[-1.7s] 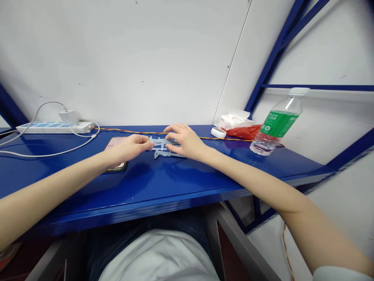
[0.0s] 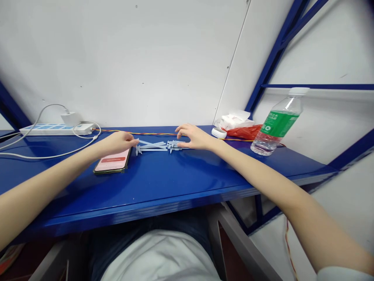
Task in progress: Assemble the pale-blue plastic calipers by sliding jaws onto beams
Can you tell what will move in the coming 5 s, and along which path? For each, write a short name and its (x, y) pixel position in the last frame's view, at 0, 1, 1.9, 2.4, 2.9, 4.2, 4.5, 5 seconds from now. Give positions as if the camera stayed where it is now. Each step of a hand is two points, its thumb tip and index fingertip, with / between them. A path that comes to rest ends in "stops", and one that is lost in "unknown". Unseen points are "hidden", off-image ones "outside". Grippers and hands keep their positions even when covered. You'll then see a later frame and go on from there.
pale-blue caliper beam: hidden hidden (152, 142) (155, 143) (155, 145) (159, 141) (169, 149) (171, 160)
pale-blue caliper sliding jaw: hidden hidden (174, 144) (173, 143) (166, 147) (169, 143) (164, 149) (163, 161)
right hand: (177, 145)/(179, 142) (178, 150)/(178, 146) (175, 147)/(177, 143) (175, 145)/(176, 141) (168, 150)/(169, 146) (170, 146)/(173, 143) (168, 151)/(170, 149) (170, 153)/(171, 150)

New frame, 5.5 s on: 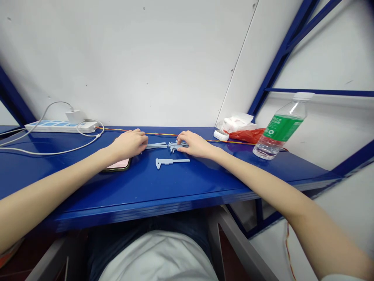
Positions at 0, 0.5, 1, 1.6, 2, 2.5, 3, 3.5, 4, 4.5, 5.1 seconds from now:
pale-blue caliper beam: hidden (156, 140) (157, 138) (160, 145) (165, 140) (171, 148) (161, 145) (172, 147) (172, 156) stops
pale-blue caliper sliding jaw: hidden (176, 143) (176, 139) (168, 146) (173, 142) (166, 148) (165, 147) (167, 146) (166, 156) stops
left hand: (145, 144)/(144, 147) (147, 140)/(145, 142) (148, 138)/(146, 141) (159, 146)/(155, 147) (153, 146)/(149, 141) (157, 150)/(156, 148) (150, 146)/(150, 147) (155, 153)/(154, 154) (143, 146)/(142, 148) (142, 144)/(141, 148) (146, 141)/(144, 143)
right hand: (178, 148)/(178, 146) (178, 145)/(179, 143) (178, 141)/(179, 139) (169, 149)/(170, 145) (174, 146)/(176, 144) (168, 151)/(170, 148) (168, 150)/(169, 149) (170, 149)/(172, 147) (174, 151)/(174, 148) (181, 149)/(182, 148) (178, 144)/(179, 142)

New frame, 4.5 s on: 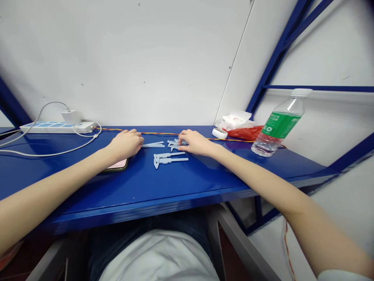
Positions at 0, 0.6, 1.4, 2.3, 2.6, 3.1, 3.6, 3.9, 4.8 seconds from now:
pale-blue caliper beam: hidden (154, 140) (156, 143) (168, 144) (167, 148) (159, 147) (169, 143) (172, 150) (171, 153)
pale-blue caliper sliding jaw: hidden (173, 141) (164, 144) (165, 144) (163, 148) (164, 148) (165, 143) (166, 150) (164, 153)
left hand: (139, 144)/(139, 148) (143, 141)/(141, 142) (153, 145)/(150, 146) (156, 150)/(153, 147) (152, 150)/(150, 153) (146, 148)/(149, 150) (149, 147)/(150, 149) (145, 146)/(144, 146) (140, 144)/(139, 146)
right hand: (179, 147)/(180, 147) (176, 143)/(177, 141) (167, 148)/(168, 142) (168, 148)/(169, 145) (165, 151)/(168, 148) (164, 151)/(166, 150) (169, 145)/(171, 144) (169, 150)/(170, 149) (181, 144)/(181, 145)

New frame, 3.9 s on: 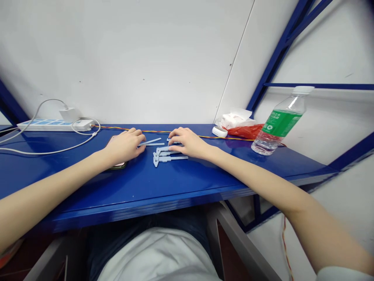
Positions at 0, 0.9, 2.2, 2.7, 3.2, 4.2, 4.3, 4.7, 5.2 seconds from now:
pale-blue caliper beam: hidden (150, 142) (153, 140) (155, 142) (167, 140) (152, 136) (166, 140) (168, 143) (172, 147)
pale-blue caliper sliding jaw: hidden (174, 143) (166, 138) (164, 142) (163, 140) (166, 138) (162, 140) (164, 143) (166, 145)
left hand: (144, 145)/(144, 144) (140, 142)/(138, 144) (146, 140)/(144, 141) (151, 142)/(149, 140) (154, 146)/(153, 143) (143, 139)/(141, 141) (149, 145)/(147, 147) (151, 147)/(150, 150) (147, 144)/(146, 146)
right hand: (169, 148)/(169, 147) (181, 142)/(181, 143) (175, 137)/(174, 137) (169, 143)/(170, 142) (168, 142)/(169, 142) (171, 141)/(173, 140) (169, 143)/(171, 142) (167, 145)/(170, 143) (168, 149)/(171, 148)

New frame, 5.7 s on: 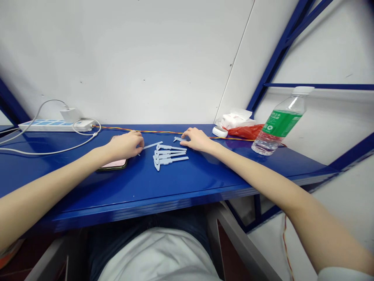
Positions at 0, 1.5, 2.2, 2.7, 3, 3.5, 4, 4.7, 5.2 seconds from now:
pale-blue caliper beam: (150, 146) (154, 137) (157, 141) (169, 139) (171, 141) (168, 146) (159, 145) (169, 147) (172, 150)
pale-blue caliper sliding jaw: (179, 140) (172, 136) (165, 142) (165, 139) (166, 141) (164, 146) (164, 146) (165, 146) (166, 150)
left hand: (142, 148)/(141, 150) (143, 138)/(141, 141) (154, 143)/(151, 144) (155, 148)/(153, 147) (158, 149)/(153, 147) (155, 146)/(152, 146) (146, 146)/(148, 147) (154, 151)/(151, 154) (145, 147)/(143, 151)
right hand: (180, 142)/(181, 140) (178, 136)/(176, 136) (169, 144)/(168, 142) (171, 141)/(170, 140) (170, 145)/(170, 143) (168, 148)/(169, 147) (166, 147)/(168, 145) (168, 152)/(170, 150) (169, 158)/(168, 155)

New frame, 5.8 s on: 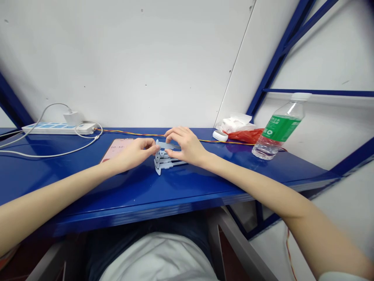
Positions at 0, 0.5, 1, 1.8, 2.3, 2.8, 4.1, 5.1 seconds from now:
pale-blue caliper beam: (172, 156) (172, 156) (172, 156) (172, 156) (172, 156) (172, 156) (161, 143) hidden
pale-blue caliper sliding jaw: (165, 156) (165, 156) (165, 156) (165, 156) (165, 156) (165, 156) (171, 145) hidden
pale-blue caliper beam: (174, 152) (174, 152) (174, 152) (170, 148) (159, 137) (150, 145) hidden hidden
pale-blue caliper sliding jaw: (168, 152) (168, 152) (168, 152) (166, 147) (172, 140) (179, 148) hidden hidden
pale-blue caliper beam: (170, 146) (158, 146) (154, 146) (154, 146) (154, 146) (154, 146) hidden hidden
pale-blue caliper sliding jaw: (166, 145) (176, 146) (180, 145) hidden hidden hidden hidden hidden
left hand: (160, 146)/(152, 155) (145, 143)/(140, 148) (143, 146)/(141, 149) (158, 146)/(151, 152) (152, 140)/(147, 146) (141, 142)/(136, 148) (152, 144)/(145, 150) (154, 153)/(150, 159)
right hand: (167, 149)/(168, 146) (178, 146)/(178, 144) (180, 145)/(181, 146) (168, 150)/(170, 149) (171, 143)/(171, 142) (169, 154)/(171, 153) (170, 148)/(170, 146) (164, 161)/(167, 159)

